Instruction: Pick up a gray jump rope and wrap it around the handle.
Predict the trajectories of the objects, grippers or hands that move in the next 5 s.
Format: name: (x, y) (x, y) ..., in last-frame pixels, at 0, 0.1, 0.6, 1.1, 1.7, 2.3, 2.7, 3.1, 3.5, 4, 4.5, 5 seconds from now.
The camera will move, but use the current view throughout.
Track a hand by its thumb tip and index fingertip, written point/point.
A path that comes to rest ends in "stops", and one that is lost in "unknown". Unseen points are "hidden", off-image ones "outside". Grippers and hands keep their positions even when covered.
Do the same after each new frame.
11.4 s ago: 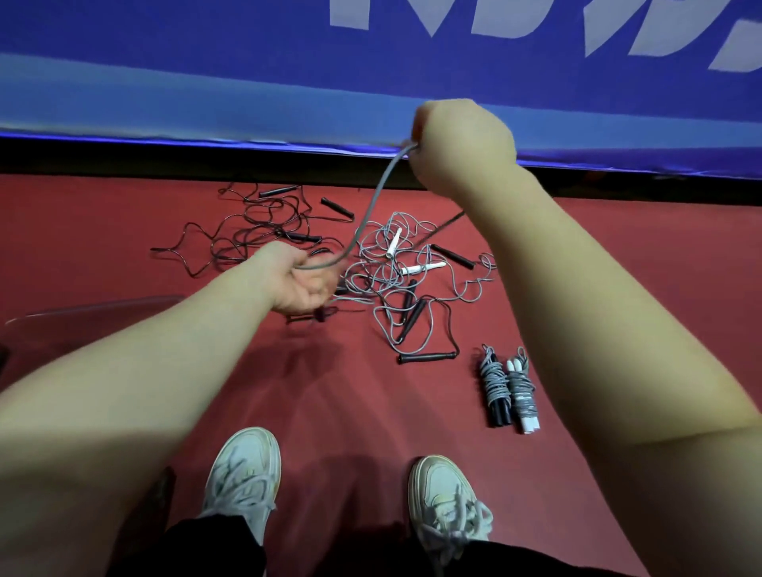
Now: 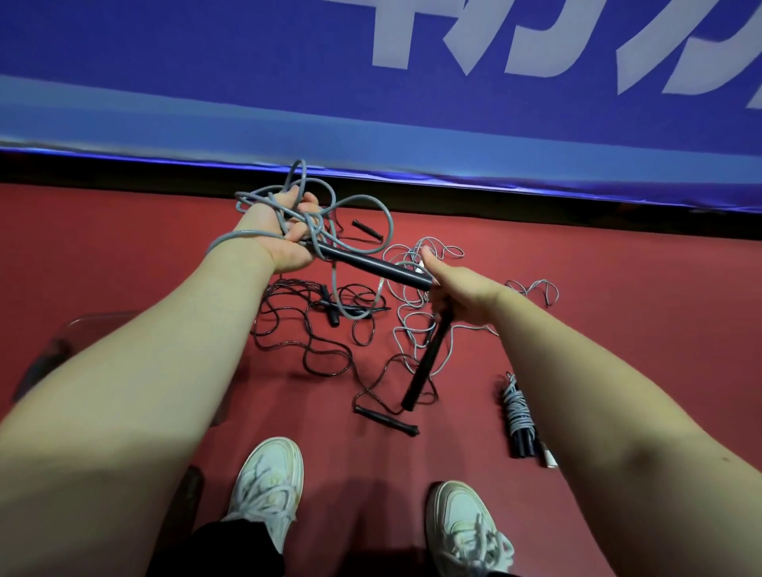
gray jump rope with black handles: (357, 259) (360, 258) (393, 227) (425, 179) (367, 174) (321, 181) (325, 154) (333, 150) (334, 153) (286, 97) (360, 222) (284, 201)
left hand: (308, 189)/(299, 200) (303, 199)/(301, 205) (306, 262)/(303, 259) (318, 318)/(313, 342) (379, 185)/(376, 196) (362, 215)/(347, 175) (359, 145)/(367, 159) (365, 141)/(380, 162) (369, 148)/(383, 171) (307, 59)/(309, 105) (382, 236)/(374, 242) (321, 201)/(314, 221)
right hand: (419, 247)/(439, 284) (399, 227)/(404, 279) (428, 194)/(444, 207) (443, 149)/(462, 165) (521, 124)/(501, 157) (492, 198)/(492, 174) (416, 207)/(400, 239) (370, 221)/(371, 235) (368, 199)/(368, 220) (405, 279)/(401, 284) (423, 251)/(424, 250) (475, 258)/(483, 265)

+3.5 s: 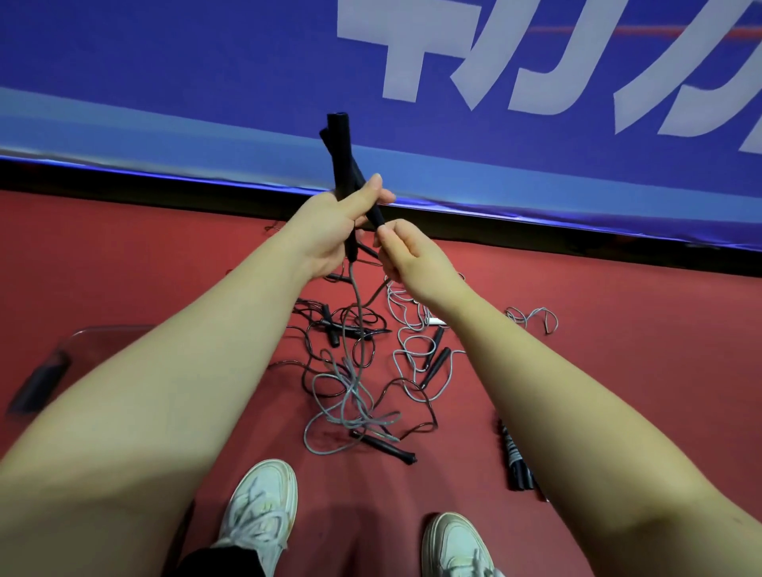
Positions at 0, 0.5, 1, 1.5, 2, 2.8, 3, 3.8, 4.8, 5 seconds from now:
gray jump rope with black handles: (348, 184) (304, 131) (367, 248) (295, 225) (320, 227) (293, 205) (328, 245) (354, 287) (371, 305) (370, 310)
left hand: (381, 181)/(393, 203) (328, 99)/(326, 141) (389, 263)/(380, 268) (331, 228)/(323, 247) (346, 232)/(343, 244) (328, 195)/(312, 215) (356, 235)/(342, 259) (390, 307)/(346, 318) (381, 318)/(374, 318) (382, 332)/(375, 330)
right hand: (377, 228)/(376, 248) (408, 304)/(404, 309) (427, 279)/(428, 277) (477, 286)/(485, 293) (485, 347)/(481, 340) (382, 287)/(392, 305) (375, 275)/(379, 241) (377, 288)/(375, 255) (382, 319)/(372, 269) (381, 315)/(365, 277)

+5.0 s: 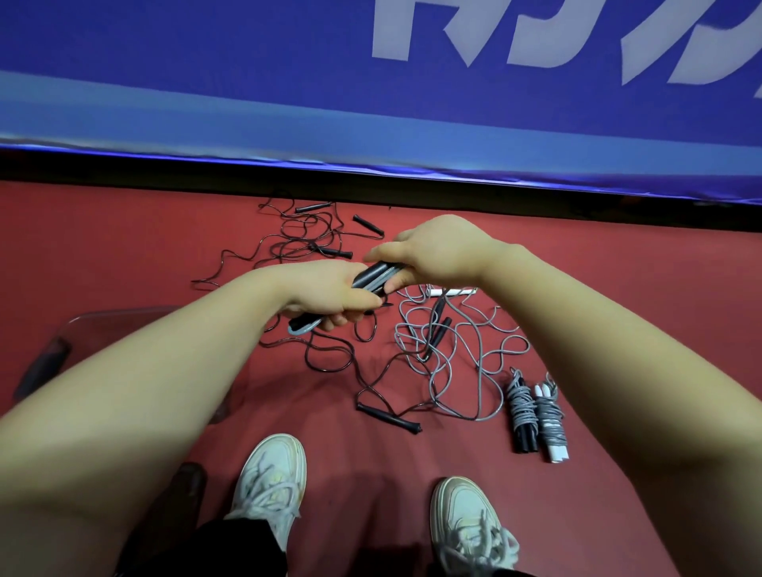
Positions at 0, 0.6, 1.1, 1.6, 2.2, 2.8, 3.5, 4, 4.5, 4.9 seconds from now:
gray jump rope with black handles: (367, 281) (370, 283) (378, 278) (373, 270) (362, 284) (365, 280) (329, 236) (330, 251) (351, 292) (365, 313)
left hand: (380, 303)/(373, 300) (373, 319)/(349, 320) (390, 301)/(373, 293) (376, 286)/(397, 243) (359, 301)/(351, 303) (365, 294)/(389, 279) (339, 243)/(347, 243) (338, 261)/(336, 235) (349, 306)/(355, 281) (356, 329)/(364, 323)
right hand: (378, 285)/(360, 247) (404, 263)/(405, 245) (421, 264)/(421, 247) (402, 276)/(390, 227) (403, 248)/(386, 244) (405, 242)/(401, 243) (387, 240)/(382, 268) (375, 261)/(386, 285) (410, 266)/(396, 269) (393, 275)/(386, 279)

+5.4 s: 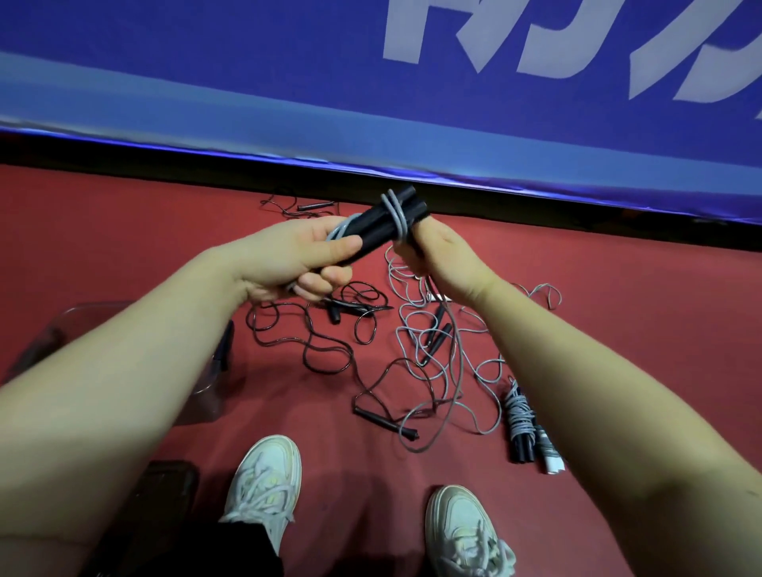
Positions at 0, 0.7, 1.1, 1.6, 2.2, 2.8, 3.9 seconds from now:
gray jump rope with black handles: (361, 234) (323, 222) (326, 238) (370, 317) (366, 223) (297, 261) (370, 219)
left hand: (359, 247)/(369, 244) (336, 228)/(333, 235) (336, 248)/(332, 245) (362, 335)/(358, 330) (365, 240)/(357, 243) (298, 276)/(283, 263) (376, 244)/(373, 249)
right hand: (401, 218)/(406, 244) (371, 251)/(371, 277) (384, 243)/(376, 235) (403, 283)/(408, 271) (397, 247)/(395, 275) (368, 283)/(385, 300) (398, 255)/(388, 285)

